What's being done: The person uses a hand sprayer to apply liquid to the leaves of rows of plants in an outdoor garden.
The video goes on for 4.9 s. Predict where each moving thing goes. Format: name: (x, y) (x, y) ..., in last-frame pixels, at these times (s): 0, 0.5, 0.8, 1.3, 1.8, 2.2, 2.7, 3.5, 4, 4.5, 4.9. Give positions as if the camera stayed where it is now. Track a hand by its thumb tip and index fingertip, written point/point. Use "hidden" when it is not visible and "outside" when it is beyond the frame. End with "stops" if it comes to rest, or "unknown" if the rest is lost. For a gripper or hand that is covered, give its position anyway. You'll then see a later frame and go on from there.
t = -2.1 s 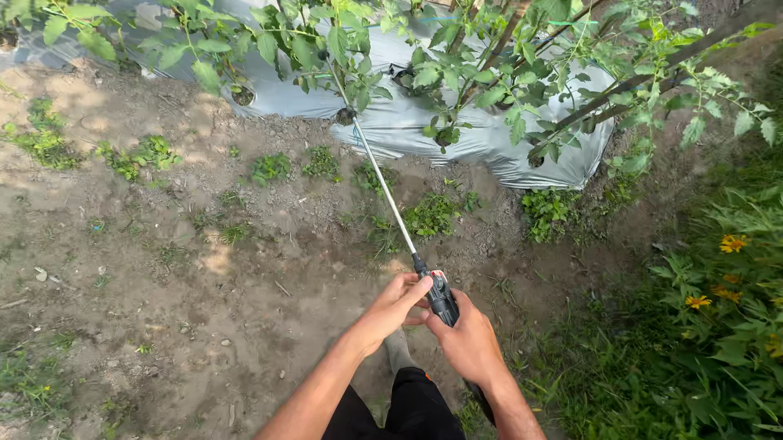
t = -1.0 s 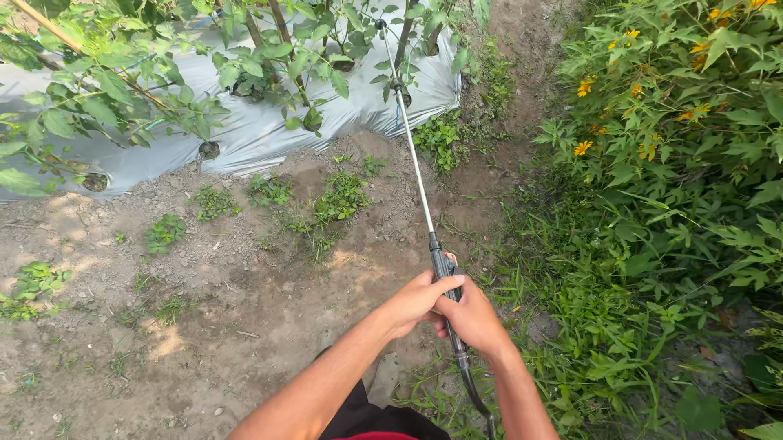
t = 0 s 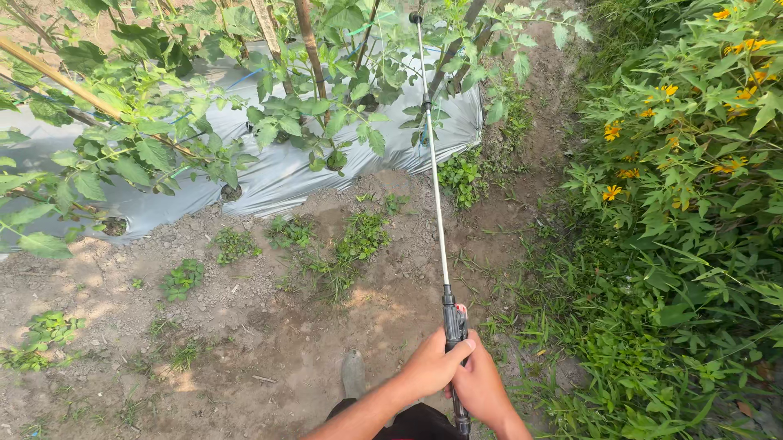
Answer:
metal spray wand with black handle: (442, 244) (412, 234) (416, 228) (445, 202) (426, 264) (419, 247) (386, 229) (399, 212) (359, 216) (389, 234) (405, 223)
left hand: (472, 345)/(468, 333) (448, 330)/(445, 303) (448, 333)/(446, 311) (466, 305)/(461, 282) (456, 360)/(452, 339) (443, 313)/(439, 327) (406, 295)/(390, 292) (416, 286)/(401, 280) (401, 271)/(402, 264) (429, 296)/(434, 295) (437, 293)/(438, 288)
right hand: (444, 356)/(447, 344) (433, 343)/(441, 328) (433, 346)/(443, 327) (445, 319)/(449, 307) (441, 376)/(447, 361) (423, 330)/(422, 332) (404, 294)/(391, 298) (428, 290)/(416, 293) (393, 296)/(411, 282) (412, 327)/(438, 305) (425, 312)/(443, 305)

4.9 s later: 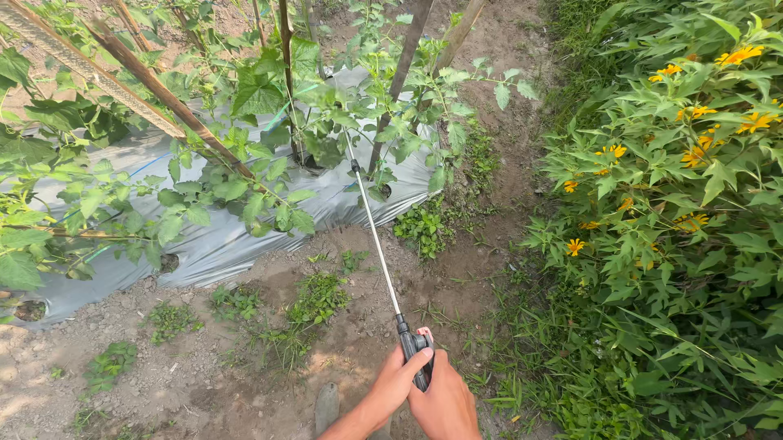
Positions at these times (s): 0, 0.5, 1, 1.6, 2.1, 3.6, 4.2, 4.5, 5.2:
metal spray wand with black handle: (388, 281) (399, 316) (393, 272) (377, 329) (360, 344) (251, 251) (253, 253) (240, 239) (239, 237)
left hand: (425, 353)/(427, 345) (441, 388)/(438, 374) (429, 343)/(425, 340) (426, 389)/(424, 386) (414, 405)/(411, 391) (275, 315)/(291, 304) (254, 326)/(275, 314) (250, 315)/(267, 305) (250, 311)/(267, 305)
right hand: (413, 377)/(432, 366) (429, 414)/(445, 390) (415, 368)/(426, 354) (419, 418)/(435, 392) (415, 429)/(427, 401) (265, 335)/(293, 318) (246, 343)/(278, 330) (233, 331)/(263, 324) (234, 326)/(261, 318)

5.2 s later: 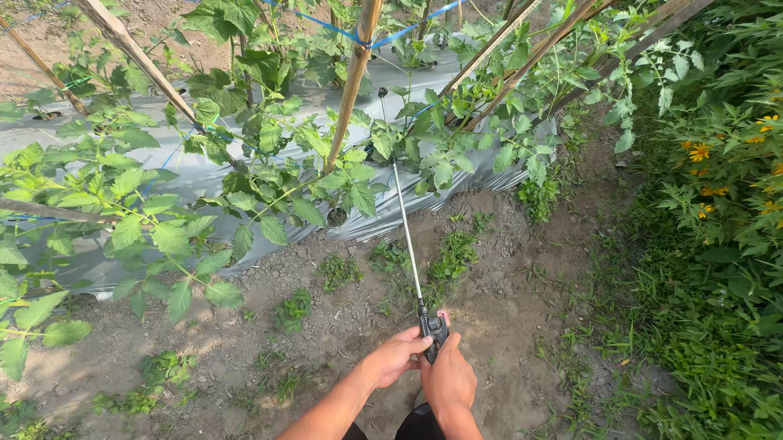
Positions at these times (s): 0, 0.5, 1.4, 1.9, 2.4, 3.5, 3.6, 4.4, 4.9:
metal spray wand with black handle: (412, 263) (411, 252) (414, 258) (411, 244) (393, 216) (380, 140) (378, 150) (358, 150) (366, 141)
left hand: (429, 339)/(438, 333) (423, 306)/(438, 313) (424, 295)/(445, 309) (422, 290)/(431, 302) (406, 266)/(397, 256) (394, 187)/(372, 174) (398, 189)/(371, 177) (389, 184)/(355, 175) (388, 177)/(360, 169)
right hand: (421, 354)/(448, 348) (414, 344)/(445, 334) (416, 343)/(448, 324) (404, 328)/(439, 313) (400, 285)/(398, 293) (380, 183)/(367, 196) (382, 184)/(370, 198) (370, 174)/(352, 181) (372, 170)/(360, 185)

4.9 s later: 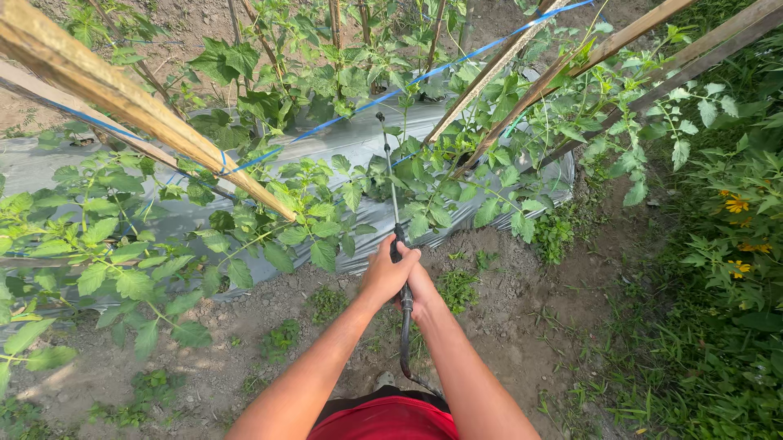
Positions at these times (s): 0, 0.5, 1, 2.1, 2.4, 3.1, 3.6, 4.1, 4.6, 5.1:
metal spray wand with black handle: (395, 210) (394, 203) (417, 208) (424, 186) (419, 197) (400, 193) (403, 192) (417, 185) (413, 182) (411, 159)
left hand: (417, 254)/(388, 235) (420, 261)/(389, 235) (414, 274)/(411, 260) (402, 288)/(393, 276) (393, 269)/(386, 251) (385, 256)/(379, 233) (379, 273)/(380, 245) (371, 274)/(371, 243) (367, 275)/(366, 243) (371, 286)/(371, 261)
right hand: (399, 243)/(386, 258) (401, 250)/(387, 270) (403, 279)/(425, 278) (403, 249)/(424, 256) (399, 232)/(395, 246) (402, 197)/(388, 204) (408, 205)/(385, 200) (420, 196)/(404, 198) (414, 184)/(404, 193) (404, 200)/(385, 198)

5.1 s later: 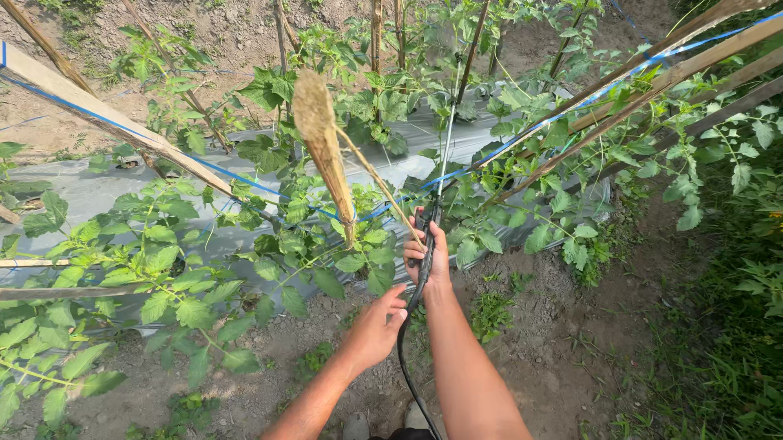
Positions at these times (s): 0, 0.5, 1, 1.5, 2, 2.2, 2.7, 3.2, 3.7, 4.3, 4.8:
metal spray wand with black handle: (442, 181) (429, 184) (426, 180) (415, 247) (415, 261) (418, 257) (423, 260) (411, 253) (472, 230) (507, 233) (524, 246)
left hand: (402, 313)/(401, 286) (390, 326)/(389, 304) (383, 327)/(380, 308) (413, 321)/(391, 305) (455, 319)/(438, 314) (456, 324)/(436, 316) (460, 328)/(441, 318) (457, 319)/(435, 312) (524, 316)/(496, 313) (578, 312)/(544, 309) (585, 344)/(551, 335)
right hand: (434, 223)/(413, 220) (407, 234)/(405, 236) (403, 237)/(408, 241) (421, 314)/(417, 312) (444, 326)/(443, 310) (447, 330)/(439, 317) (453, 319)/(450, 309) (445, 300)/(446, 303) (503, 279)/(502, 283) (542, 281)/(541, 284) (553, 302)/(549, 302)

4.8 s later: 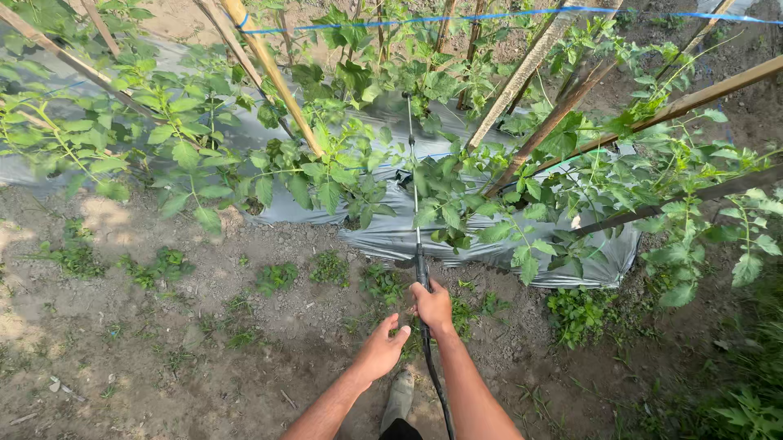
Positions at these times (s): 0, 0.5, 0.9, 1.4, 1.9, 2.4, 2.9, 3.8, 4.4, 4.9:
metal spray wand with black handle: (417, 226) (436, 248) (432, 307) (417, 364) (380, 355) (376, 314) (363, 320) (361, 267) (364, 252) (379, 257)
left hand: (407, 328)/(394, 313) (402, 346)/(392, 329) (418, 382)/(408, 359) outside outside/(410, 436) (389, 428)/(391, 409) (377, 421)/(383, 410) (379, 358)/(382, 344) (369, 355)/(377, 331) (389, 353)/(396, 333)
right hand: (414, 286)/(414, 288) (422, 316)/(421, 316) (430, 374)/(427, 377) outside outside (365, 427)/(394, 410) (365, 421)/(386, 410) (366, 359)/(387, 349) (359, 351)/(390, 345) (382, 364)/(416, 349)

